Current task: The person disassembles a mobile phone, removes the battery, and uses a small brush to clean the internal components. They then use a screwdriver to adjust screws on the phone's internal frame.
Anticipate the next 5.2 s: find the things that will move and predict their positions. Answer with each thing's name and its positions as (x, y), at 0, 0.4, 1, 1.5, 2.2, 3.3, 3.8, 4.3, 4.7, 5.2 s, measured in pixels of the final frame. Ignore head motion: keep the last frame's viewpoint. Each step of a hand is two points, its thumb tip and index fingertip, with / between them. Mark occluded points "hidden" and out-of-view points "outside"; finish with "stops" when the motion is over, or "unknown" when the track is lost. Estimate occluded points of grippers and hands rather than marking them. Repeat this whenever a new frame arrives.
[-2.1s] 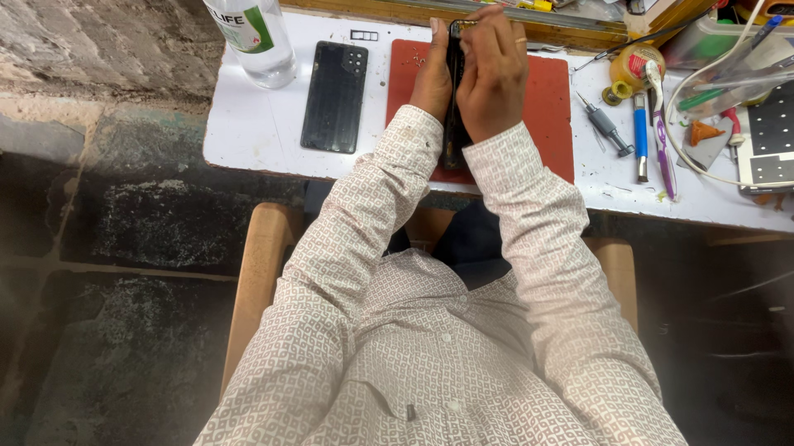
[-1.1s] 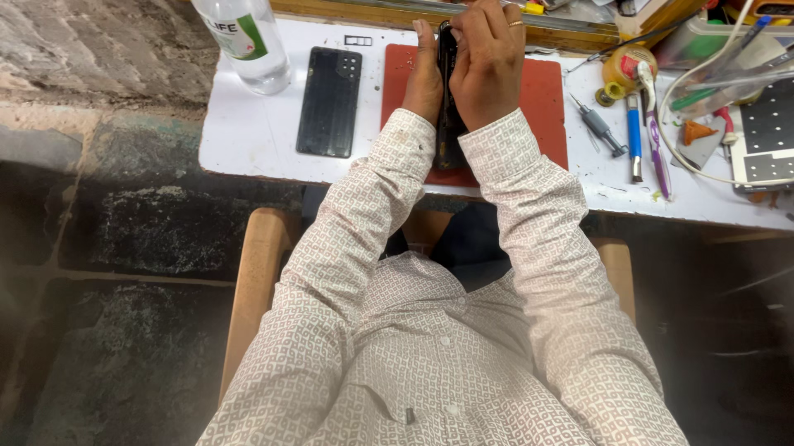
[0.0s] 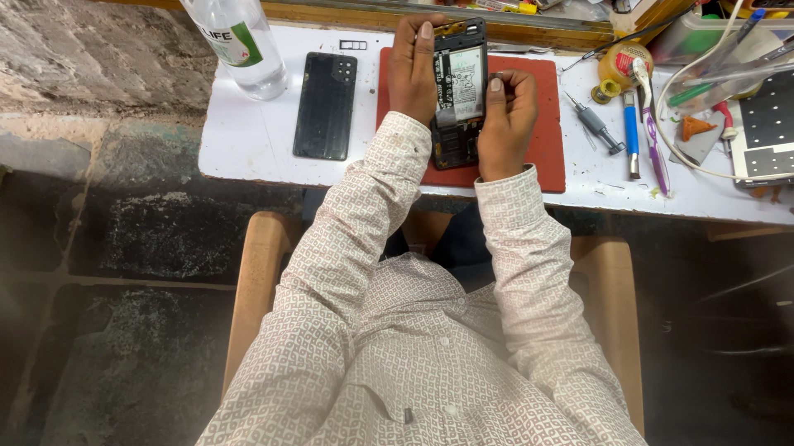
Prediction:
opened black smartphone: (459, 93) (452, 94) (455, 93) (449, 87) (444, 51) (443, 53) (446, 82) (440, 58) (455, 88) (454, 96)
small flat metal pry tool: hidden hidden hidden (489, 48) hidden hidden (461, 37) (483, 35) (500, 34) (472, 41)
left hand: (427, 27)/(446, 21) (407, 25)/(436, 23) (418, 31)/(439, 19) (390, 24)/(457, 11) (405, 28)/(458, 12) (406, 29)/(460, 14) (406, 35)/(454, 23) (405, 33)/(445, 24) (403, 35)/(456, 21) (447, 48)/(446, 32)
right hand: (496, 81)/(493, 81) (491, 83)/(490, 85) (491, 83)/(488, 84) (488, 56)/(490, 56) (437, 57)/(435, 53) (434, 59)/(435, 52) (466, 43)/(466, 39) (450, 49)/(451, 46) (500, 46)/(500, 39) (467, 59)/(470, 37)

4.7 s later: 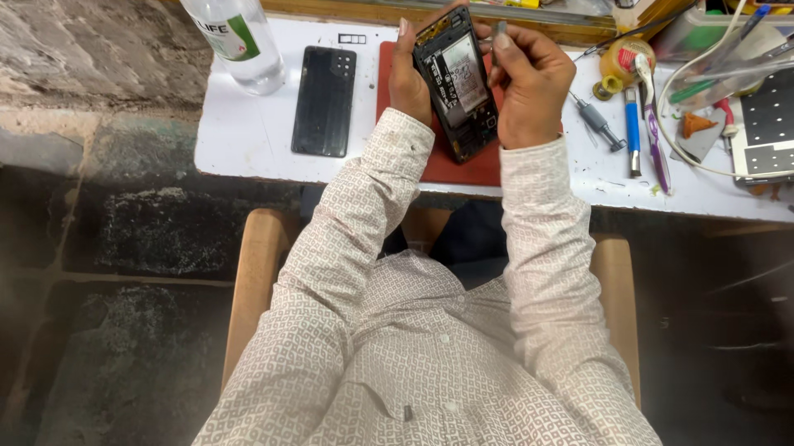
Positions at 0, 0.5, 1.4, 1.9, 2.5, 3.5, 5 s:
opened black smartphone: (455, 83) (456, 91) (447, 79) (475, 113) (463, 114) (515, 106) (557, 139)
small flat metal pry tool: (501, 28) (474, 36) (498, 111) (536, 78) (478, 96) (643, 107) (643, 107)
left hand: (403, 29)/(457, 15) (447, 42)/(447, 26) (380, 19)/(392, 30) (448, 105)/(445, 91) (445, 110)/(445, 90) (462, 123)/(459, 105) (493, 258)/(489, 246)
right hand: (501, 41)/(501, 33) (468, 54)/(471, 31) (502, 113)/(501, 108) (530, 86)/(534, 82) (477, 95)/(478, 93) (565, 134)/(556, 112) (562, 140)/(553, 104)

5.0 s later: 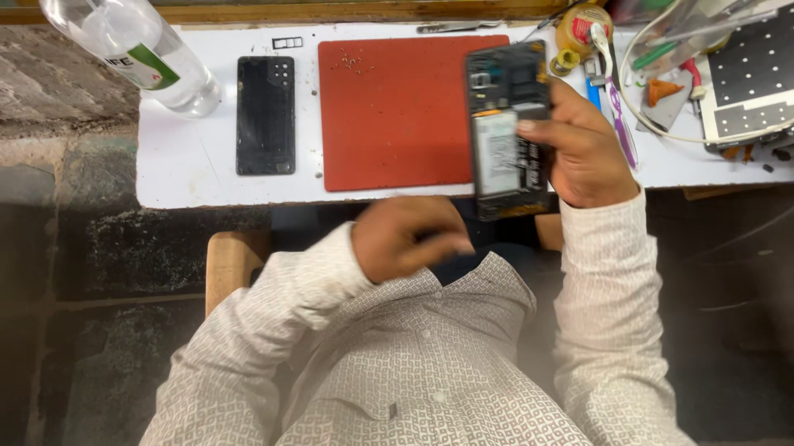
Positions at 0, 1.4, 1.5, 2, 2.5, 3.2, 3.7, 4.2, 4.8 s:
opened black smartphone: (509, 130) (411, 124) (422, 126) stops
purple and white toothbrush: (613, 97) (623, 110) (623, 106) (410, 155) (398, 138) (442, 157) (420, 178) (444, 184) (407, 145)
left hand: (464, 254)/(460, 240) (397, 189)/(348, 147) (398, 197)/(347, 144) (404, 178)/(385, 146) (397, 160)/(387, 139) (408, 163)/(360, 101) (376, 162)/(371, 98) (398, 162)/(370, 97) (400, 165)/(360, 69)
right hand: (522, 124)/(510, 86) (622, 147)/(632, 132) (633, 138)/(640, 125) (435, 184)/(424, 161) (442, 163)/(427, 140) (471, 164)/(452, 146) (445, 205)/(436, 179) (465, 218)/(458, 190) (433, 180)/(418, 155)

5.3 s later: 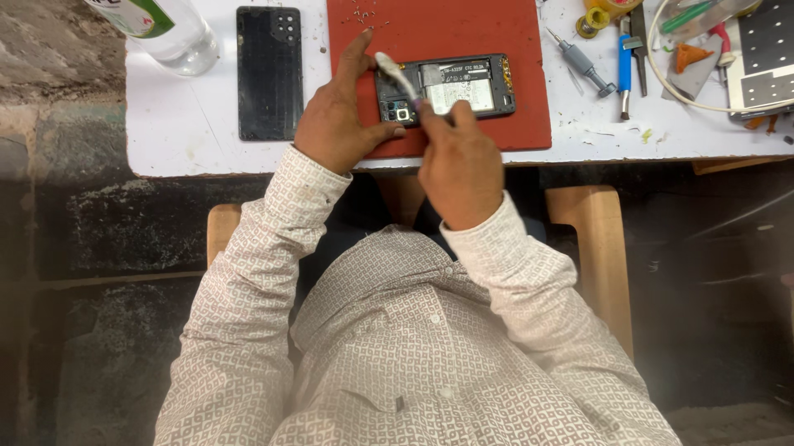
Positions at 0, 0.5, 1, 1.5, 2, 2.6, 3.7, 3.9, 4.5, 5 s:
purple and white toothbrush: (418, 103) (523, 98) (525, 102) (528, 114) (526, 120) (549, 136) (415, 173) (418, 162) (417, 172) (510, 165)
left hand: (404, 137)/(364, 30) (405, 135)/(365, 22) (405, 134)/(363, 25) (403, 136)/(362, 27) (403, 135)/(368, 31) (395, 134)/(370, 25) (369, 135)/(366, 31) (367, 129)/(364, 32) (355, 123)/(364, 32) (394, 143)/(363, 38)
right hand: (453, 147)/(440, 120) (535, 128)/(527, 100) (536, 127)/(528, 96) (535, 137)/(527, 105) (529, 135)/(522, 106) (552, 158)/(551, 128) (448, 190)/(430, 164) (447, 189)/(434, 156) (447, 179)/(433, 165) (529, 180)/(521, 159)

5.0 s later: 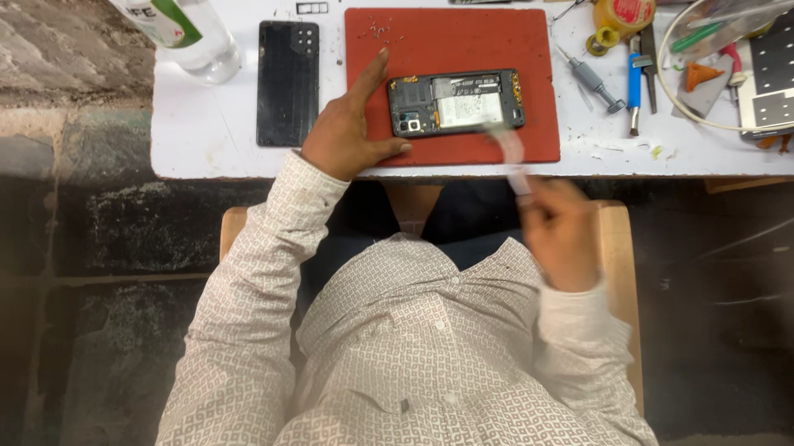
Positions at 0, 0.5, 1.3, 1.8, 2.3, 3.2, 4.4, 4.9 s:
purple and white toothbrush: (519, 177) (425, 112) (636, 91) (625, 63) (606, 57) stops
gray precision screwdriver: (588, 77) (588, 77) (588, 77) (588, 77) (578, 76) (455, 35) (473, 53) (473, 94)
left hand: (405, 154)/(378, 52) (396, 150)/(368, 57) (403, 145)/(383, 56) (460, 311)/(492, 325) unknown
right hand: (538, 194)/(531, 172) (442, 157)/(430, 124) (616, 123)/(613, 99) (626, 88)/(625, 72) (577, 99)/(588, 78) (457, 40)/(457, 25) (478, 63)/(480, 45) (475, 106)/(484, 86)

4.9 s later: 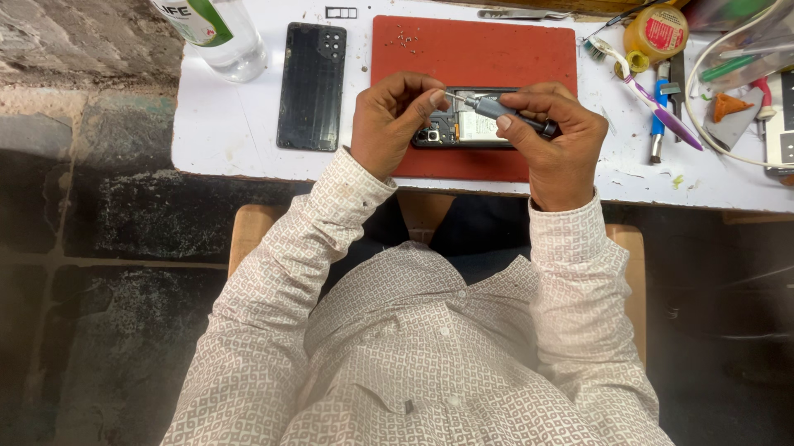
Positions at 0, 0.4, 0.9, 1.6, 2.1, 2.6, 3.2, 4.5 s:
gray precision screwdriver: (499, 111) (508, 103) (512, 98) (624, 108) (601, 126) (591, 126) (590, 124) (575, 116)
left hand: (437, 97)/(439, 90) (440, 104)/(442, 101) (442, 103)/(444, 103) (440, 148)/(431, 83) (419, 154)/(417, 81) stops
right hand: (496, 120)/(506, 101) (510, 106)/(537, 67) (508, 101)/(569, 66) (612, 117)/(696, 88) (585, 132)/(632, 99) (572, 129)/(617, 99) (572, 129)/(615, 95) (561, 128)/(606, 91)

